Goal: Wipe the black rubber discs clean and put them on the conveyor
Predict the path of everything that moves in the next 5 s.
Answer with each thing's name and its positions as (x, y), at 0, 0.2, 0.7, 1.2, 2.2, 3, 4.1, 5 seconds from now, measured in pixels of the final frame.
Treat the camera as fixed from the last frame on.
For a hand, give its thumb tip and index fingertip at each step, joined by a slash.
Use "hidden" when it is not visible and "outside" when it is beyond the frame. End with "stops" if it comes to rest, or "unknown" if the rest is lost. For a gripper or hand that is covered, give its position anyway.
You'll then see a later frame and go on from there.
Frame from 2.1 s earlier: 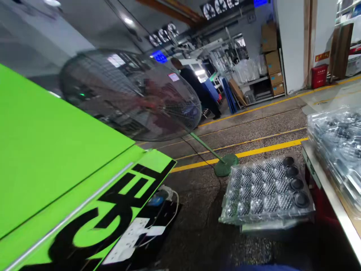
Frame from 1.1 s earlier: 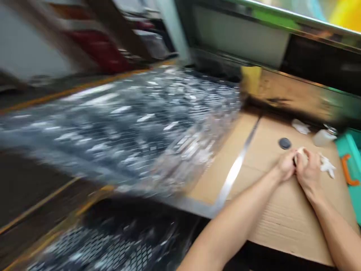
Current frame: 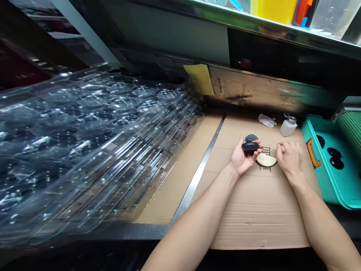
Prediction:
black rubber disc: (250, 147) (253, 147) (259, 160) (261, 164) (262, 164) (256, 156) (262, 159) (255, 155)
cream half-round sponge: (266, 160) (266, 160) (266, 160) (266, 160) (266, 160) (266, 160) (266, 160) (272, 152)
small twisted white cloth: (289, 147) (286, 144) (262, 152) (263, 153) (265, 155) (271, 148) (278, 143) (297, 157)
left hand: (243, 137)/(260, 140) (245, 137)/(261, 141) (259, 141)/(267, 160) (262, 143)/(268, 164) (265, 144)/(269, 165) (256, 145)/(267, 157) (267, 142)/(272, 153) (259, 144)/(254, 155)
right hand: (279, 146)/(278, 147) (286, 146)/(286, 146) (264, 155)/(262, 156) (265, 156)/(264, 157) (267, 157)/(266, 160) (272, 149)/(270, 151) (279, 145)/(277, 145) (268, 156)/(269, 149)

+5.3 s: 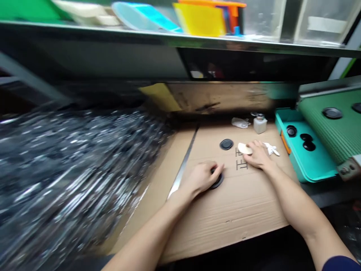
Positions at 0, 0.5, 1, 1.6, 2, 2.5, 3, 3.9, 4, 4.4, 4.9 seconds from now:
black rubber disc: (217, 178) (211, 178) (204, 179) stops
black rubber disc: (332, 113) (332, 113) (267, 135) (234, 148) (234, 150) (234, 151) (235, 153) (238, 153) (237, 152) (232, 156) (235, 153)
cream half-round sponge: (244, 148) hidden hidden (232, 141) (222, 149) (224, 153) (234, 145) (237, 158) (237, 149) (231, 152) (246, 139)
left hand: (224, 165)/(217, 175) (326, 114)/(313, 108) (277, 133)/(272, 129) (228, 141)/(238, 138) (230, 144)/(239, 142) (231, 145)/(237, 144) (231, 145)/(236, 146) (231, 143)/(239, 145) (231, 144)/(238, 146) (232, 146)/(238, 146) (227, 142)/(237, 143)
right hand: (246, 154)/(246, 148) (243, 156)/(245, 148) (244, 154)/(246, 146) (237, 151)/(238, 143) (234, 153)/(232, 145) (234, 155)/(232, 148) (240, 150)/(244, 138) (241, 156)/(240, 155) (244, 150)/(242, 147) (238, 152)/(240, 145) (253, 138)/(256, 135)

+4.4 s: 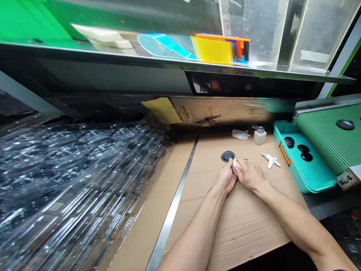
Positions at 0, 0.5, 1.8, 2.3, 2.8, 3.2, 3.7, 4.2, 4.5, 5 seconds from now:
black rubber disc: (234, 168) (236, 165) (239, 167) (235, 168) (238, 171) (241, 173) (242, 172) (241, 173) (233, 166) (236, 165)
cream half-round sponge: (236, 165) (248, 152) (235, 162) stops
small twisted white cloth: (271, 160) (271, 160) (249, 154) (241, 160) (244, 166) (244, 167) (245, 166) (246, 166) (252, 155) (258, 152)
left hand: (233, 158)/(239, 158) (228, 155)/(238, 155) (233, 153)/(245, 157) (234, 155)/(243, 165) (236, 156)/(246, 175) (240, 159)/(247, 176) (242, 160)/(247, 177) (238, 160)/(248, 171) (230, 160)/(242, 162) (235, 155)/(241, 158)
right hand: (239, 164)/(240, 157) (253, 150)/(256, 147) (250, 156)/(247, 155) (243, 162)/(241, 161) (245, 166)/(245, 168) (246, 167)/(247, 170) (247, 166)/(248, 170) (249, 164)/(250, 167) (253, 157)/(255, 160) (260, 152)/(260, 156)

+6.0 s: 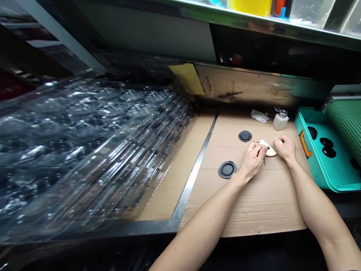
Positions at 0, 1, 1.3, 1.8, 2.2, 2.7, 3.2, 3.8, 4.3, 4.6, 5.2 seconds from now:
black rubber disc: (264, 154) (244, 135) (239, 132) (233, 128) (229, 126) stops
black rubber disc: hidden outside outside outside outside (235, 159) (230, 148) (251, 139) (247, 140) stops
cream half-round sponge: (269, 148) (269, 148) (269, 148) (269, 148) (269, 148) (269, 148) (269, 148) (269, 148) (269, 148) (263, 146) (254, 135)
small twisted white cloth: (276, 139) (279, 142) (278, 143) (280, 143) (279, 143) (279, 143) (279, 143) (277, 135) (279, 140) (280, 142) (281, 146)
left hand: (267, 148)/(269, 152) (248, 142)/(250, 131) (243, 139)/(245, 133) (328, 117)/(323, 111) outside (239, 162)/(238, 160) (235, 148)/(232, 149) (248, 132)/(257, 133) (238, 133)/(252, 133) (239, 133)/(253, 134) (247, 135)/(257, 132)

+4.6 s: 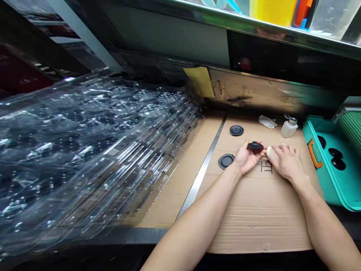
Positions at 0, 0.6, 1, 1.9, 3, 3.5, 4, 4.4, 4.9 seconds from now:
black rubber disc: (256, 146) (257, 147) (258, 149) (259, 149) (257, 153) (256, 150) (264, 157) (260, 152) (261, 153)
cream half-round sponge: (272, 154) (263, 143) (261, 150) (267, 150) (262, 150) (276, 159) stops
small twisted white cloth: (289, 151) (291, 155) (291, 155) (291, 155) (291, 155) (286, 145) (298, 120) (294, 120) (268, 150)
left hand: (247, 139)/(261, 141) (255, 141)/(265, 140) (257, 142)/(266, 141) (256, 142)/(264, 139) (258, 144)/(267, 143) (252, 137)/(259, 140) (265, 144)/(271, 151) (256, 143)/(266, 142) (255, 138)/(268, 151)
right hand: (271, 154)/(272, 147) (258, 153)/(260, 147) (261, 153)/(262, 145) (268, 147)/(271, 144) (264, 149)/(268, 146) (284, 148)/(283, 146) (302, 119)/(300, 118) (297, 121)/(295, 122) (270, 147)/(268, 147)

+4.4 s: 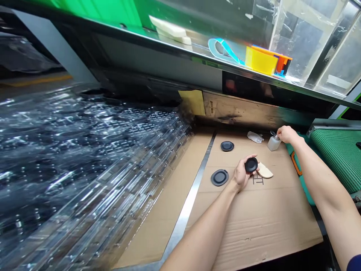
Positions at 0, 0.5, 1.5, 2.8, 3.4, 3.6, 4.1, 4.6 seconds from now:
black rubber disc: (251, 165) (252, 166) (257, 171) (259, 172) (259, 171) (251, 166) (246, 164) (255, 163)
small twisted white cloth: (277, 135) (259, 163) (259, 163) (259, 163) (265, 160) (267, 159) (277, 160) (277, 159)
left hand: (248, 157)/(256, 156) (246, 153)/(258, 164) (254, 157)/(261, 175) (255, 158)/(260, 177) (257, 159)/(260, 176) (244, 154)/(256, 163) (238, 157)/(251, 160) (264, 168)/(254, 150)
right hand: (280, 136)/(278, 137) (260, 160)/(258, 160) (259, 165)/(258, 167) (259, 166)/(258, 167) (258, 165)/(258, 168) (266, 160)/(264, 160) (276, 158)/(274, 159) (275, 159)/(274, 159)

